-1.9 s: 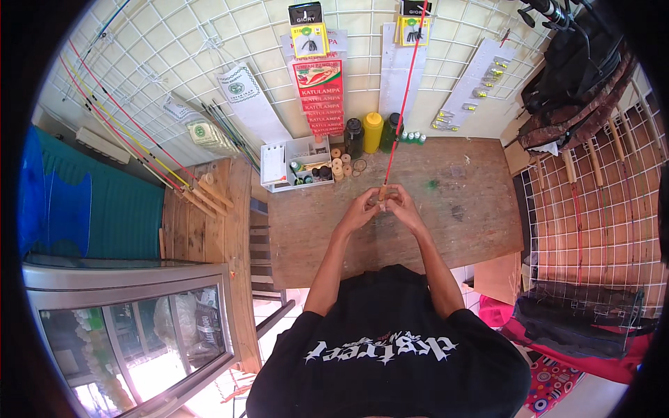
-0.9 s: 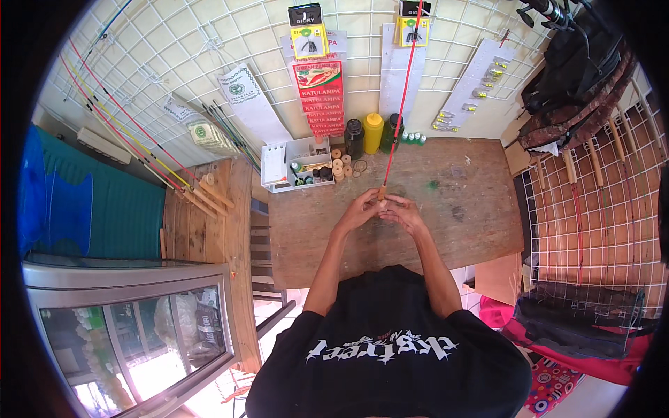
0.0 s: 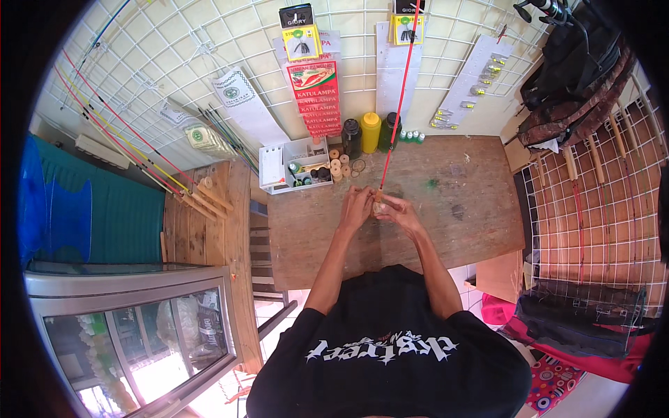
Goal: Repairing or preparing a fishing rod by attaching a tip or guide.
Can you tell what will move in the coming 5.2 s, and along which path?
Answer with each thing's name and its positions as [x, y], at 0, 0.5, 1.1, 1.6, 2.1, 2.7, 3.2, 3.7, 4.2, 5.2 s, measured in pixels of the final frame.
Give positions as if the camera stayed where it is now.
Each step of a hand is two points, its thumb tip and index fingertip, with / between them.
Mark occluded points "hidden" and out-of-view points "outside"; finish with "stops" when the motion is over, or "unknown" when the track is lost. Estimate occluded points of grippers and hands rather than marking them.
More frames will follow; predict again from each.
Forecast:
red fishing rod with wooden handle and small reel: [398, 113] [377, 113] [391, 111] [390, 110] [412, 111] [430, 114] [410, 112] stops
left hand: [373, 198]/[374, 193] [372, 197]/[374, 192] [374, 196]/[375, 192] [374, 196]/[374, 192] [376, 197]/[374, 193] [377, 200]/[377, 202] [382, 210]/[378, 203] [382, 215]/[376, 205] [383, 210]/[373, 207] [376, 203]/[375, 203]

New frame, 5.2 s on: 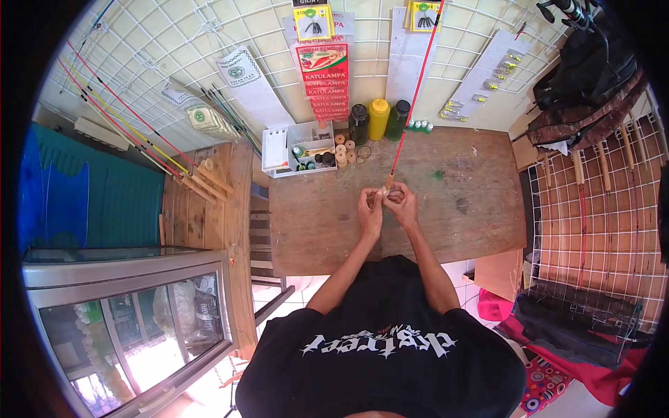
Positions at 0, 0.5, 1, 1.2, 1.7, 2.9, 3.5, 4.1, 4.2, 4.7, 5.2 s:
red fishing rod with wooden handle and small reel: [414, 100] [408, 104] [411, 105] [410, 106] [396, 108] [441, 122] [463, 133] [469, 140] [474, 143] [419, 118] [412, 107]
left hand: [379, 191]/[378, 191] [373, 193]/[372, 194] [374, 195]/[373, 195] [372, 198]/[371, 196] [376, 203]/[369, 193] [381, 208]/[374, 195] [388, 211]/[379, 196] [386, 207]/[376, 194] [384, 205]/[375, 193] [388, 202]/[380, 185] [380, 198]/[377, 190]

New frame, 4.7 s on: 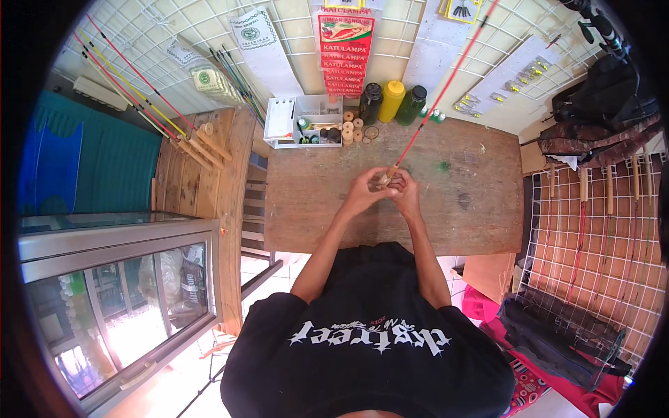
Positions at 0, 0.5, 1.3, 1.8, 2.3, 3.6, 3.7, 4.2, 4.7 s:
red fishing rod with wooden handle and small reel: [434, 107] [428, 94] [439, 107] [448, 113] [466, 122] [473, 127] [472, 127] [438, 115] [422, 111]
left hand: [391, 187]/[385, 168] [382, 181]/[381, 173] [381, 189]/[382, 178] [383, 197]/[380, 176] [382, 191]/[372, 185] [376, 187]/[376, 181] [377, 185]/[379, 179] [384, 190]/[384, 178] [383, 197]/[380, 183]
right hand: [382, 187]/[389, 169] [385, 184]/[389, 171] [390, 194]/[393, 184] [391, 193]/[391, 183] [393, 190]/[396, 183] [393, 191]/[397, 184] [392, 191]/[397, 185] [387, 195]/[393, 187] [389, 198]/[390, 187]

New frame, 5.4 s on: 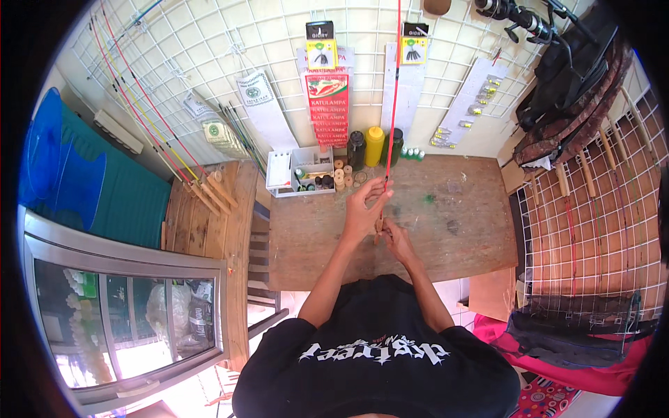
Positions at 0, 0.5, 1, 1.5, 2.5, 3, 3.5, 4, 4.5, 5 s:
red fishing rod with wooden handle and small reel: [393, 125] [401, 107] [393, 109] [372, 103] [107, 163] [96, 140] [104, 124] [103, 128] [109, 145] [109, 145]
left hand: [389, 195]/[385, 180] [381, 185]/[382, 177] [373, 183]/[369, 175] [360, 190]/[355, 181] [191, 178]/[188, 172] [157, 163]/[156, 162] [163, 158]/[162, 156] [165, 156]/[160, 152] [176, 170]/[156, 163] [251, 216]/[243, 205]
right hand: [384, 232]/[380, 225] [376, 222]/[375, 211] [371, 217]/[369, 215] [364, 224]/[363, 219] [224, 208]/[223, 203] [189, 190]/[186, 186] [191, 186]/[189, 182] [194, 189]/[191, 179] [213, 190]/[212, 186] [273, 213]/[271, 210]

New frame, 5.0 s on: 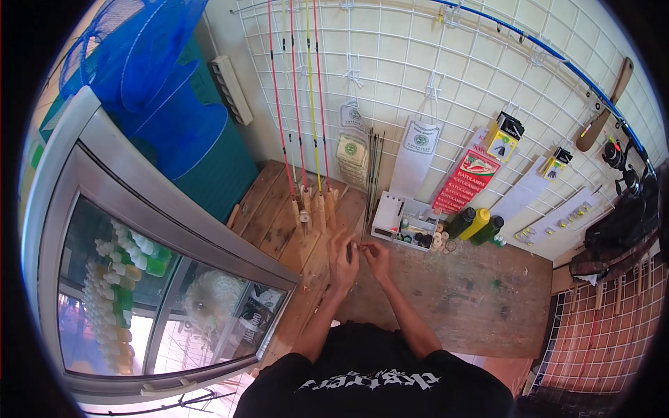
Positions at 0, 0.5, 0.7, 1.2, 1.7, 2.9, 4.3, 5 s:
thin blue fishing rod with wooden handle: hidden hidden hidden hidden hidden [368, 210] [455, 250] [464, 272]
left hand: [354, 246]/[351, 233] [372, 289]/[372, 276] [372, 288]/[372, 275] [374, 289]/[372, 277] [374, 288]/[373, 278] [363, 267]/[352, 249] [358, 282]/[358, 277] [395, 288]/[400, 280]
right hand: [364, 248]/[362, 244] [387, 238]/[385, 235] [381, 201]/[379, 200] [368, 186]/[370, 186] [371, 184]/[375, 182] [360, 220]/[361, 217] [508, 243]/[500, 238] [506, 267]/[507, 249]

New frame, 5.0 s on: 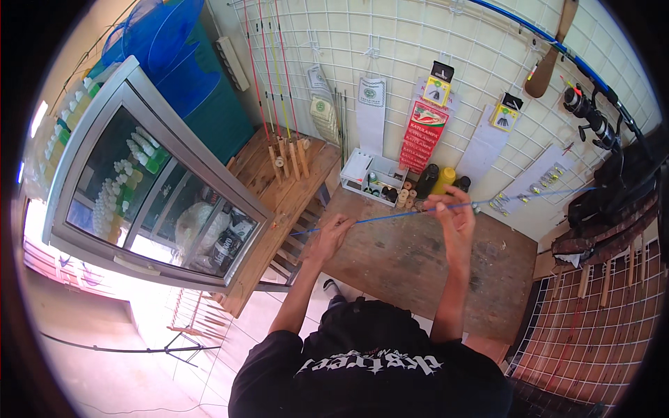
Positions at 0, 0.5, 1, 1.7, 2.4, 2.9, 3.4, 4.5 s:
thin blue fishing rod with wooden handle: [408, 213] [440, 229] [461, 226] [487, 194] [478, 146] [473, 136] [457, 142] [455, 157]
left hand: [348, 228]/[353, 220] [396, 239]/[402, 231] [386, 232]/[388, 225] [392, 217]/[395, 211] [433, 200]/[434, 195] [435, 194]/[435, 189] [428, 191]/[429, 183] [400, 208]/[403, 198]
right hand: [441, 204]/[445, 187] [449, 231]/[445, 226] [503, 227]/[501, 220] [541, 175]/[546, 164] [485, 119]/[488, 112] [470, 125]/[470, 119] [452, 135]/[457, 127] [421, 249]/[425, 243]

